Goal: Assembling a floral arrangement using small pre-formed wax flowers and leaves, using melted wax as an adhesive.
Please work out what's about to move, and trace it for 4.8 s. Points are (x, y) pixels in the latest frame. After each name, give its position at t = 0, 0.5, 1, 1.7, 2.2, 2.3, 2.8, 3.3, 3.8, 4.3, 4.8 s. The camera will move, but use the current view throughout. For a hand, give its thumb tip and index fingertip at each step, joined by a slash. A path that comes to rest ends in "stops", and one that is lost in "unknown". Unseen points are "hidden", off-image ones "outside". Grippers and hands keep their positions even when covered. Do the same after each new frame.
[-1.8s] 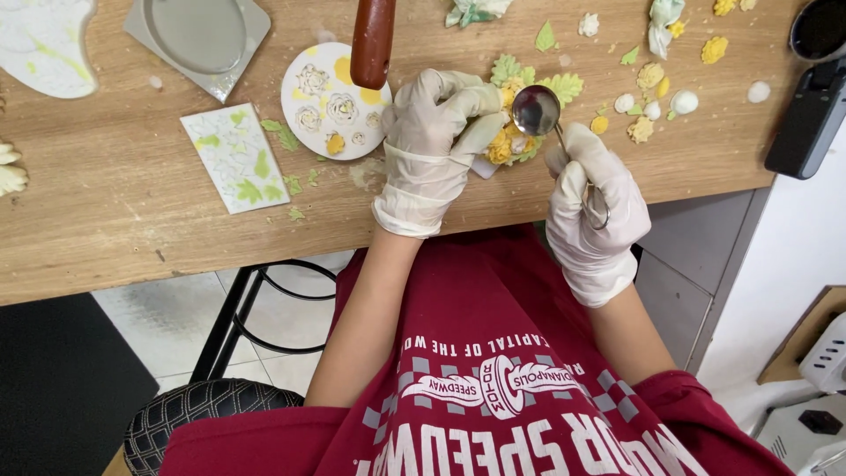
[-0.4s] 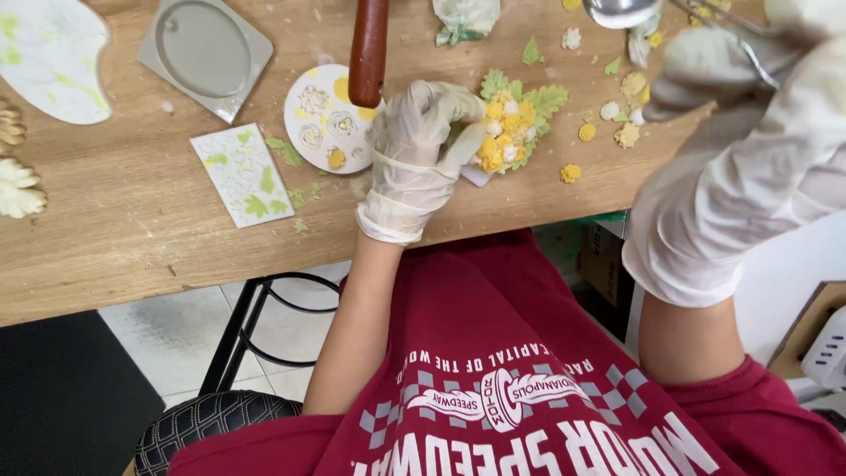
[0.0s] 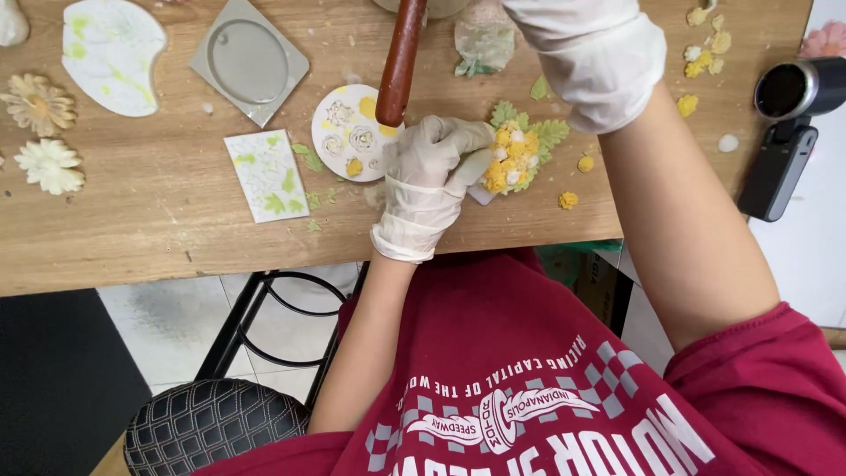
left hand: (487, 157)/(483, 146) (506, 153)/(498, 142) (510, 156)/(500, 145) (514, 152)/(504, 143) (514, 156)/(506, 144) (513, 156)/(505, 144) (511, 155)/(500, 144) (512, 153)/(499, 144) (404, 283)/(390, 261) (487, 216)/(485, 193) (490, 220)/(486, 191)
right hand: outside/(640, 3) (536, 140)/(537, 122) (524, 155)/(522, 138) (535, 153)/(533, 132) (525, 160)/(525, 142) (524, 161)/(524, 141) (521, 164)/(522, 138) (560, 159)/(567, 128) (689, 218)/(689, 198) (512, 214)/(513, 191) (512, 201)/(506, 181)

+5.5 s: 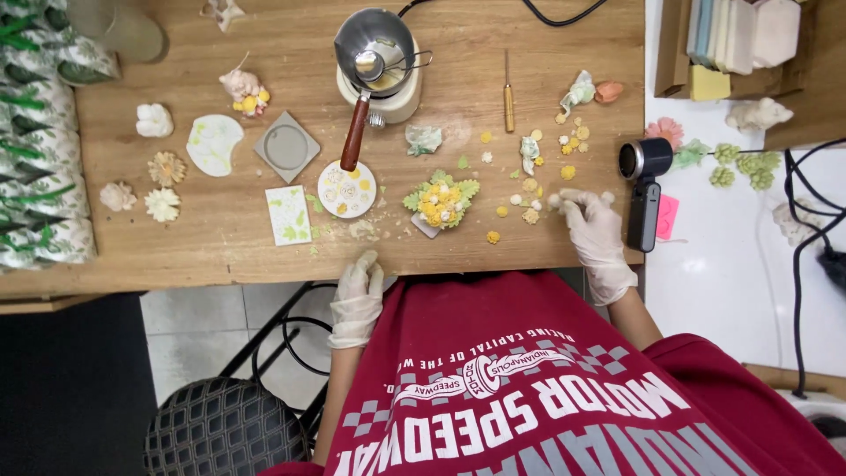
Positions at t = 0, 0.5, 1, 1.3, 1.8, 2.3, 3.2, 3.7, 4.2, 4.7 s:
left hand: (378, 272)/(374, 250) (414, 248)/(408, 263) (422, 246)/(417, 262) (420, 246)/(415, 261) (418, 244)/(415, 259) (416, 243)/(413, 258) (395, 211)/(393, 217) (388, 209)/(383, 225) (381, 210)/(380, 226) (381, 204)/(378, 219)
right hand: (567, 203)/(563, 193) (550, 258)/(575, 232) (558, 254)/(588, 229) (557, 252)/(588, 226) (556, 250)/(586, 224) (553, 249)/(583, 223) (552, 240)/(580, 212) (611, 191)/(615, 186) (612, 163)/(614, 158) (557, 178)/(560, 174)

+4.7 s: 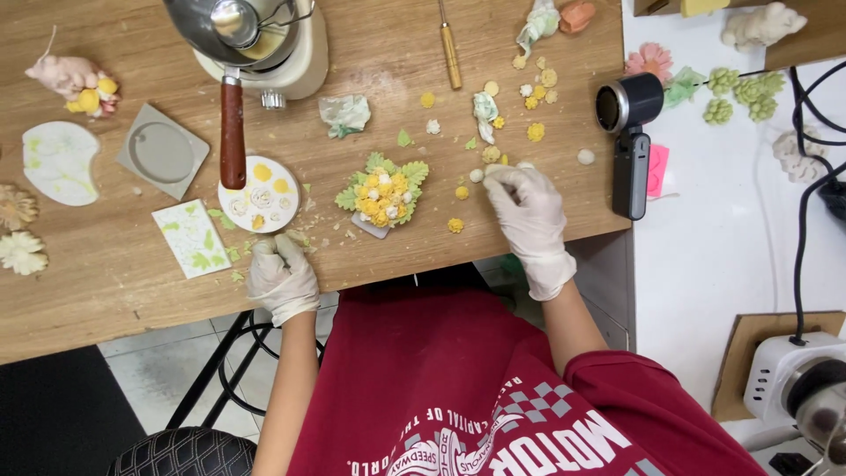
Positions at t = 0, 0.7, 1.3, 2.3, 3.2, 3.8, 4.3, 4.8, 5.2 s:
small yellow wax flower: (427, 99) (418, 108) (426, 118) (422, 301) hidden hidden hidden (460, 248) (453, 244)
yellow-handled sculpting tool: hidden hidden hidden hidden hidden (756, 368) (756, 368) (774, 307) (778, 309)
left hand: (280, 236)/(283, 253) (276, 239)/(279, 253) (274, 246)/(276, 260) (415, 312)/(416, 301) (444, 286)/(440, 286) (442, 276)/(439, 264) (449, 259)/(454, 245) (466, 258)/(469, 240) (471, 249)/(475, 235)
right hand: (483, 185)/(486, 179) (417, 125)/(416, 96) (421, 128)/(427, 116) (434, 313)/(430, 293) (483, 282)/(469, 275) (574, 202)/(580, 188) (621, 250)/(622, 240) (745, 309)/(748, 319) (742, 308)/(740, 310)

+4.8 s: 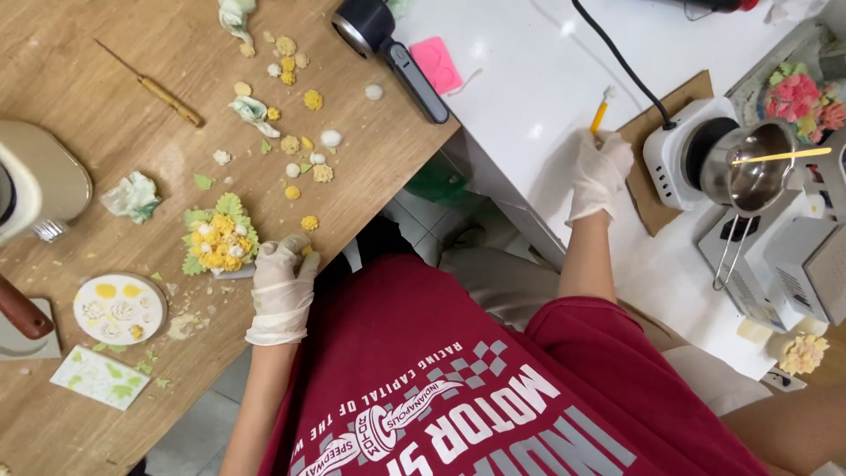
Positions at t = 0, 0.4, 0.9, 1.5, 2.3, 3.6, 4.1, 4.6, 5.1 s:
small yellow wax flower: (307, 250) (299, 251) (288, 251) (276, 252) (276, 252) hidden hidden hidden hidden
yellow-handled sculpting tool: (599, 118) (572, 127) (403, 212) (323, 269) (343, 258) (355, 238) (426, 204) (538, 127) (538, 95)
left hand: (314, 256)/(304, 240) (311, 246)/(304, 233) (297, 256)/(282, 239) (249, 346)/(236, 337) (231, 353)/(223, 343) (234, 354)/(225, 344) (241, 346)/(232, 336) (291, 304)/(285, 295) (361, 240)/(363, 232)
right hand: (595, 129)/(605, 135) (566, 139)/(566, 142) (405, 205)/(402, 199) (302, 284)/(304, 269) (306, 281)/(317, 275) (310, 281)/(308, 272) (354, 235)/(357, 215) (507, 141)/(514, 129) (476, 156)/(478, 157)

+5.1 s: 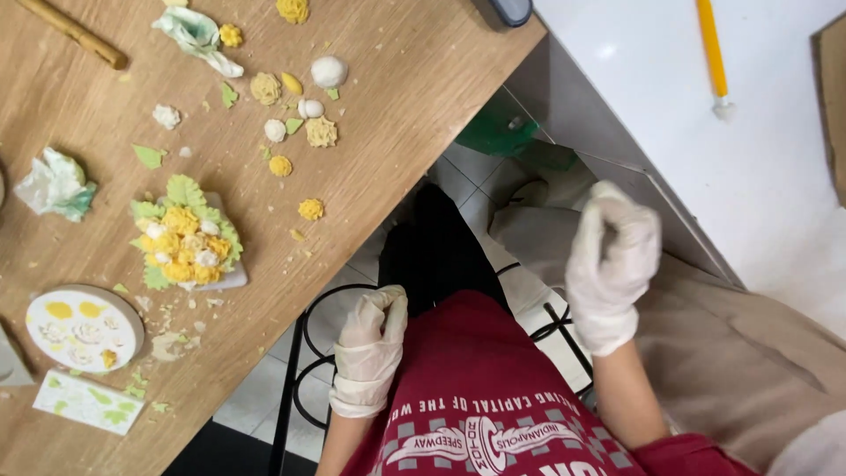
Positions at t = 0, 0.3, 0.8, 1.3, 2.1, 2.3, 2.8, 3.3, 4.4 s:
small yellow wax flower: hidden hidden hidden hidden hidden hidden hidden (199, 268) (116, 253)
left hand: (401, 308)/(404, 299) (379, 216)/(379, 214) (378, 175)/(378, 176) (392, 138)/(389, 135) (416, 130)/(414, 127) (439, 159)/(435, 155) (371, 186)/(372, 196) (155, 332)/(172, 313) (120, 347)/(112, 339)
right hand: (594, 204)/(596, 207) (431, 137)/(428, 129) (416, 161)/(415, 159) (443, 171)/(449, 174) (452, 172)/(453, 175) (427, 165)/(426, 161) (376, 142)/(374, 138) (211, 272)/(203, 238) (119, 254)/(121, 236)

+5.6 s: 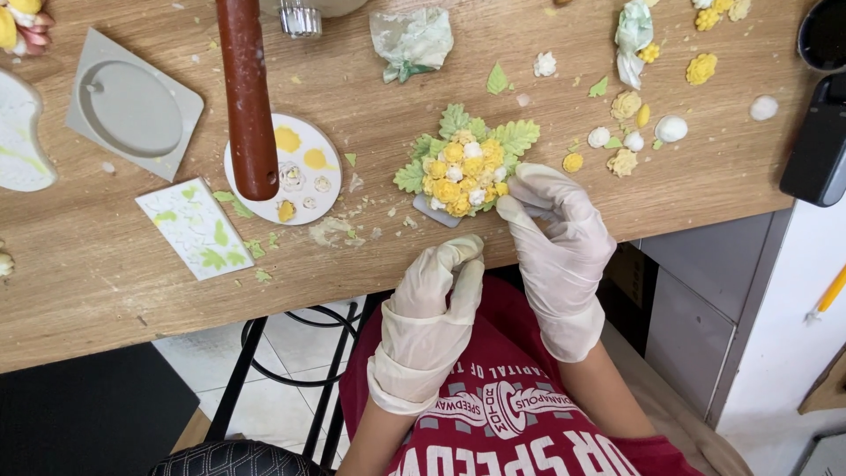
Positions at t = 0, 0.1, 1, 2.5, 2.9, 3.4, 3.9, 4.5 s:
small yellow wax flower: (501, 189) (500, 188) (520, 201) (663, 428) (662, 471) (670, 450) (667, 456) (671, 468)
yellow-handled sculpting tool: (833, 288) (833, 288) (833, 288) hidden (694, 437) (678, 405) (661, 387) (662, 386)
left hand: (474, 272)/(476, 251) (472, 272)/(477, 254) (451, 240)/(445, 226) (660, 447)/(650, 394) outside/(649, 456) (656, 464)/(649, 437) (652, 464)/(651, 447) outside/(663, 459)
right hand: (503, 203)/(527, 179) (503, 205)/(527, 178) (537, 207)/(541, 185) outside/(793, 302) (709, 446)/(643, 394) (695, 419)/(631, 369) (678, 391)/(628, 365) (682, 384)/(641, 367)

